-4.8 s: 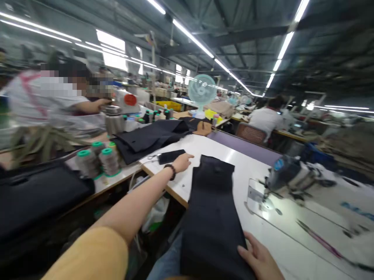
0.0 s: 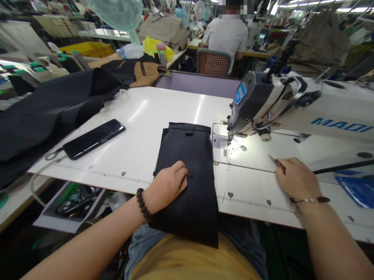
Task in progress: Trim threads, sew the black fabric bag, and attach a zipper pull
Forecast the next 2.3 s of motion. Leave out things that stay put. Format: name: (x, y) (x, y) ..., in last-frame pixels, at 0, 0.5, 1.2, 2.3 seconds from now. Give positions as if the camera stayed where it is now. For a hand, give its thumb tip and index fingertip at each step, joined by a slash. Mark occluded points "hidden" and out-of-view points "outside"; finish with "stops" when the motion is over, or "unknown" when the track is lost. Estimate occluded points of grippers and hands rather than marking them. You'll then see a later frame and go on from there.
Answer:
pink thread snips: (279, 165) (238, 195) (237, 188) (208, 186)
right hand: (281, 166)/(277, 164) (237, 193)/(225, 182) (245, 191)/(233, 172) (207, 188)/(203, 175)

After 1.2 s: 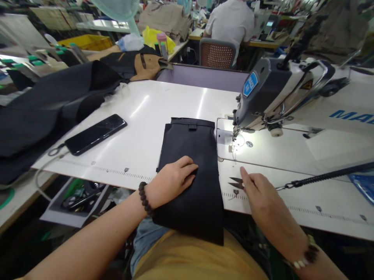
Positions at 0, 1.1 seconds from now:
pink thread snips: (243, 185) (212, 183)
left hand: (193, 174)/(198, 172) (186, 169)/(191, 171)
right hand: (252, 189)/(239, 169) (211, 185)/(207, 171)

